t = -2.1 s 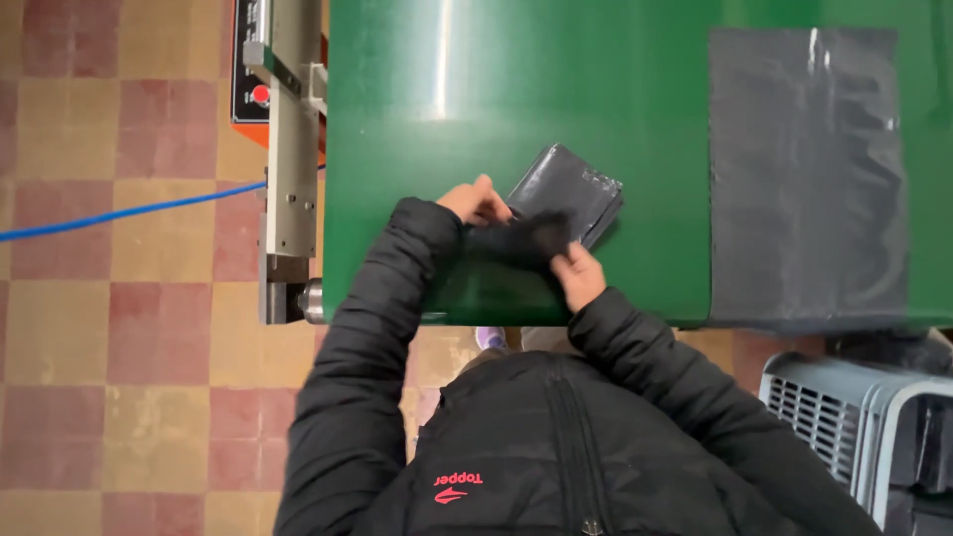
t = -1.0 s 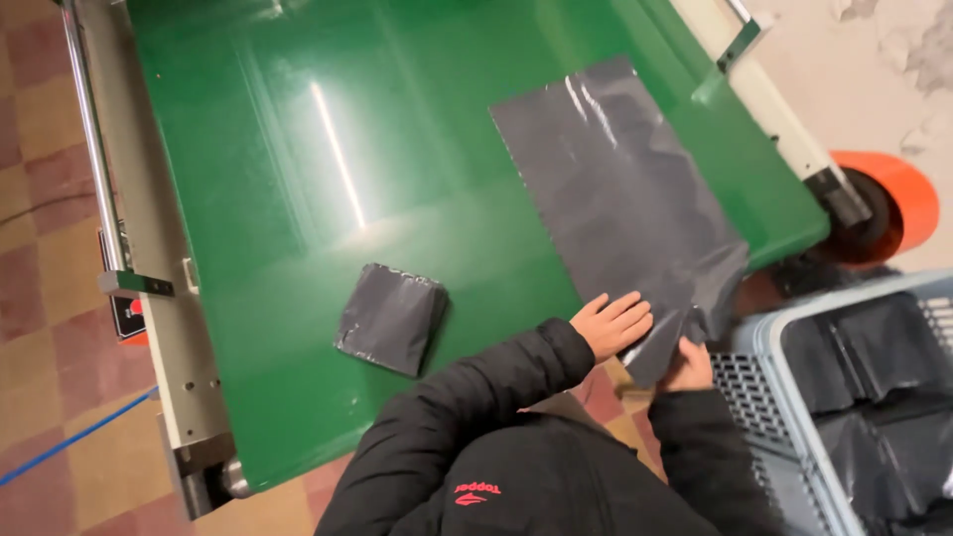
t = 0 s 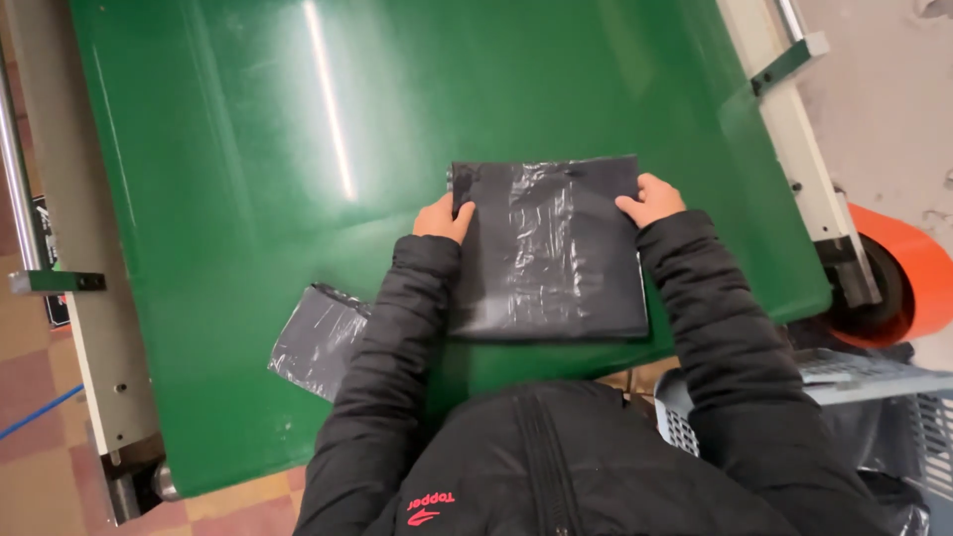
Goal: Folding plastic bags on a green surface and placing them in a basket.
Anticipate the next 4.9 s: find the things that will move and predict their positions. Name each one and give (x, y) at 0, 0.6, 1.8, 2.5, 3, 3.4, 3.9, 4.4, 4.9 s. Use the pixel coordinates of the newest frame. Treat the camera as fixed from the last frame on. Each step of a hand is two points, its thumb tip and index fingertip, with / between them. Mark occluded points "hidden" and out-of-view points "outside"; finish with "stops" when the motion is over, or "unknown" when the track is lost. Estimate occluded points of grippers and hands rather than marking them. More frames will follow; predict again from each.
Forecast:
black plastic bag: (319, 341) (319, 341) (319, 341) (319, 341) (308, 363) (299, 382) outside outside hidden
black plastic bag: (546, 247) (549, 255) (642, 298) (535, 327) (324, 321) (305, 376) outside outside outside
left hand: (471, 202)/(461, 201) (503, 238)/(515, 228) (603, 265)/(601, 296) (472, 346)/(471, 332) (277, 321)/(258, 311) (299, 356)/(280, 344) (627, 529)/(652, 519) outside outside
right hand: (619, 199)/(638, 187) (593, 191)/(599, 177) (643, 353)/(635, 346) (546, 347)/(551, 322) (346, 341)/(353, 322) (326, 393)/(336, 337) (657, 525)/(678, 498) outside outside

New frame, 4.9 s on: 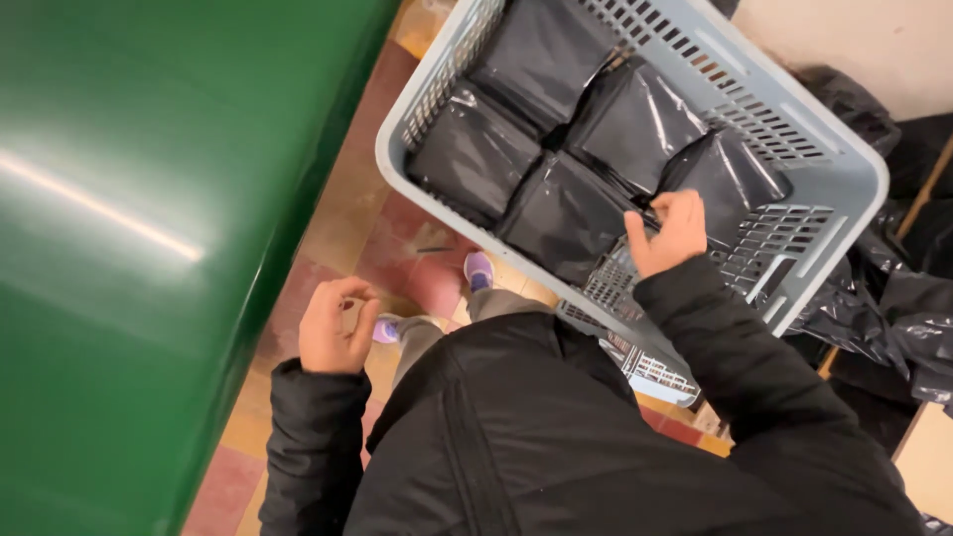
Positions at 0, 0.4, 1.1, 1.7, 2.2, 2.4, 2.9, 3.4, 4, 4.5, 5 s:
black plastic bag: hidden hidden (46, 325) (43, 241) outside outside outside (7, 233) (10, 228) (13, 234) (34, 252)
left hand: (375, 300)/(364, 286) (361, 327)/(351, 316) (175, 407)/(99, 414) (118, 472)/(109, 464) outside outside outside outside outside outside outside
right hand: (614, 219)/(631, 208) (514, 235)/(529, 170) (332, 286)/(314, 267) (153, 356)/(129, 359) outside outside outside outside outside outside outside

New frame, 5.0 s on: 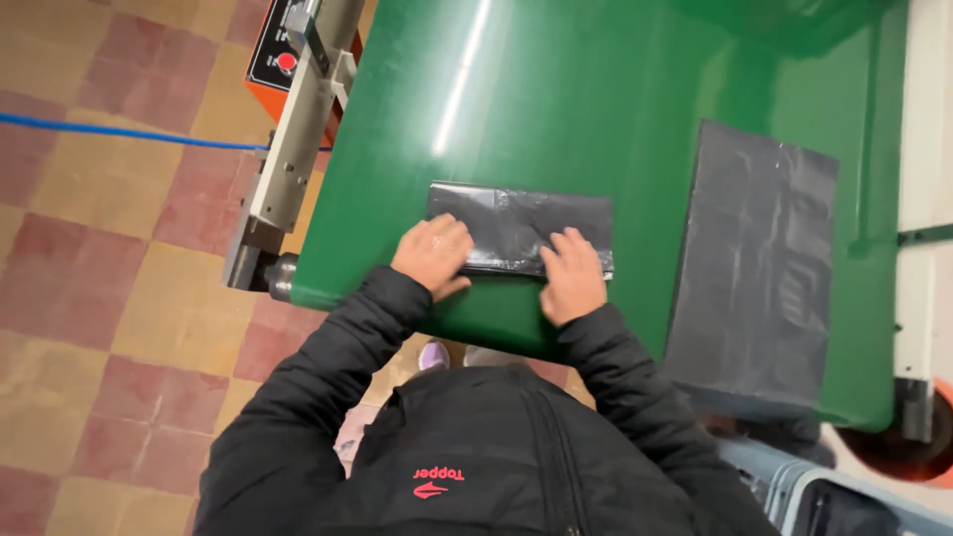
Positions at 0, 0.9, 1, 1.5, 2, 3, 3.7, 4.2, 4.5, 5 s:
black plastic bag: (520, 231) (527, 261) (549, 266) (586, 295) (586, 295) (586, 295) (586, 295) (586, 295) (586, 295) (615, 301)
black plastic bag: (755, 268) (755, 268) (755, 268) (786, 306) (772, 316) (765, 328) (815, 378) (810, 377) (803, 345) (584, 262)
left hand: (463, 266)/(455, 225) (546, 241)/(530, 227) (609, 279)/(608, 257) (848, 422)/(880, 421) (850, 247)/(828, 242) (766, 240)/(785, 265) (884, 407)/(866, 397) (902, 360)/(889, 343) (852, 354)/(841, 337) (608, 237)/(583, 217)
right hand: (548, 280)/(539, 248) (637, 387)/(613, 383) (686, 397)/(661, 386) (799, 465)/(803, 455) outside outside (852, 431)/(857, 410) (879, 425)/(875, 415) (866, 375)/(890, 351) (642, 269)/(659, 244)

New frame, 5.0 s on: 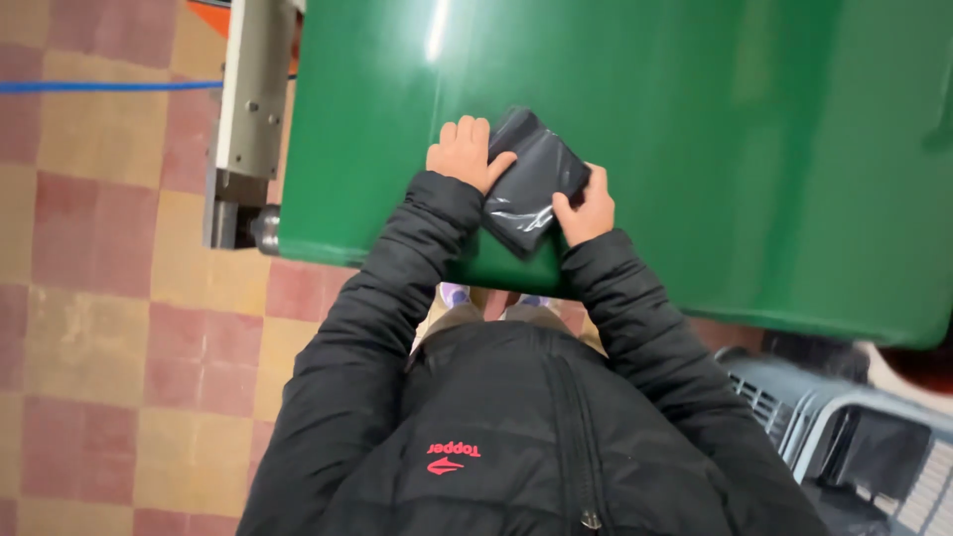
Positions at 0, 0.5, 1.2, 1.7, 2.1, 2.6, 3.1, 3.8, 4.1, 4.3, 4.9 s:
black plastic bag: (540, 225) (569, 234) (799, 389) hidden hidden hidden hidden hidden hidden hidden hidden
black plastic bag: (532, 179) (604, 236) (826, 394) hidden hidden hidden hidden hidden hidden hidden hidden
black plastic bag: hidden hidden hidden outside outside (539, 121) (548, 145) (525, 120) (528, 119) (519, 120) (516, 168)
left hand: (514, 153)/(485, 129) (621, 233)/(636, 212) (754, 330)/(764, 326) (639, 321)/(647, 292) (556, 306)/(562, 260) (529, 285)/(541, 265) (460, 258)/(465, 247) (456, 20)/(445, 22) (543, 79)/(546, 66) (548, 98)/(548, 77) (428, 136)/(421, 107)
right hand: (557, 190)/(579, 159) (648, 257)/(697, 200) (858, 433)/(871, 430) outside (608, 336)/(640, 293) (566, 301)/(566, 271) (620, 279)/(614, 268) (601, 45)/(611, 17) (593, 58)/(604, 35) (588, 55)/(595, 37) (566, 206)/(564, 205)

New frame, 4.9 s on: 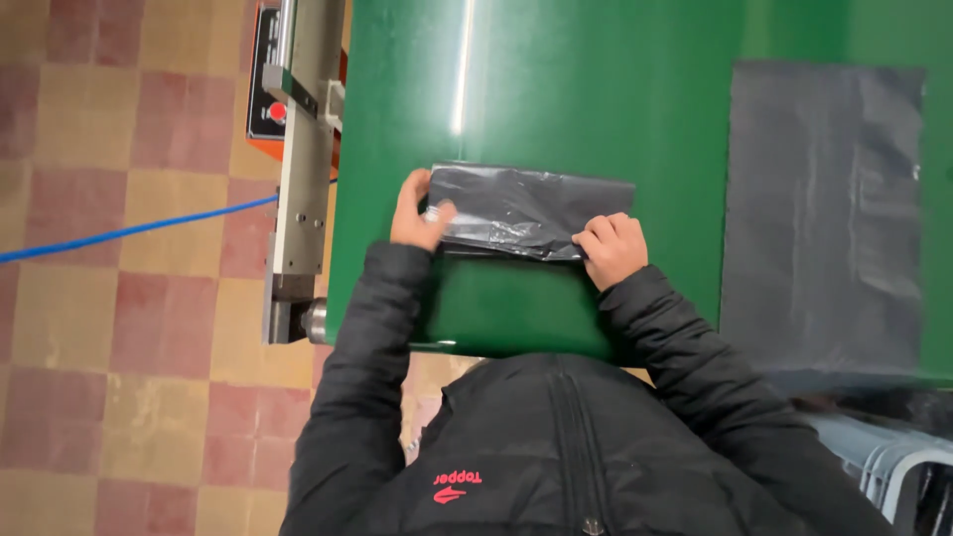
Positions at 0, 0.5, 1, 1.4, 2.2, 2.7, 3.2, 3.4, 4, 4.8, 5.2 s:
black plastic bag: (530, 213) (555, 234) (592, 234) (586, 269) (632, 263) stops
black plastic bag: (825, 231) (825, 231) (825, 231) (825, 231) (912, 295) (824, 254) (824, 236) (821, 268) (873, 288) (899, 328) (863, 313)
left hand: (441, 197)/(433, 173) (508, 301)/(513, 288) (567, 220)/(545, 221) (684, 330)/(697, 286) outside (844, 166)/(814, 163) (927, 224)/(909, 197) (789, 174)/(811, 200) (854, 329)/(875, 306) outside (891, 341)/(886, 324)
right hand: (583, 241)/(580, 241) (523, 306)/(509, 284) (629, 285)/(619, 273) (803, 400)/(776, 390) outside outside outside outside outside outside/(938, 366) (905, 359)/(937, 326)

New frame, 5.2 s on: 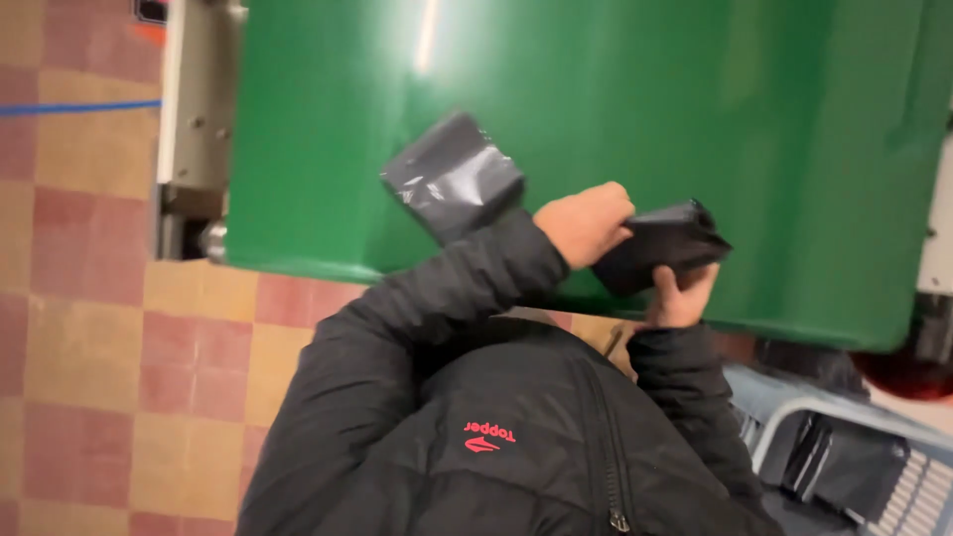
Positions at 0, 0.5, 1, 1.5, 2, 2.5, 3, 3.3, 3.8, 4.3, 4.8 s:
black plastic bag: (453, 177) (468, 192) (487, 209) (685, 499) outside hidden hidden hidden hidden hidden hidden
black plastic bag: (661, 249) (476, 169) (470, 205) (670, 492) outside hidden hidden hidden hidden hidden hidden
black plastic bag: hidden hidden hidden hidden hidden hidden (419, 61) (419, 61) (341, 159) (431, 222) (356, 96)
left hand: (624, 237)/(621, 220) (435, 134)/(414, 116) (494, 203)/(491, 177) (716, 421)/(762, 413) (669, 408)/(691, 401) (601, 331)/(590, 332) (467, 305)/(452, 315) (440, 310)/(431, 254) (425, 288)/(427, 276) (398, 309)/(410, 293) (305, 21)/(319, 26)
right hand: (656, 269)/(686, 242) (466, 186)/(495, 161) (515, 224)/(579, 173) (730, 532)/(746, 535) outside outside (533, 336)/(547, 302) (475, 314)/(490, 254) (474, 313)/(472, 283) (575, 288)/(576, 278) (477, 62)/(484, 61)

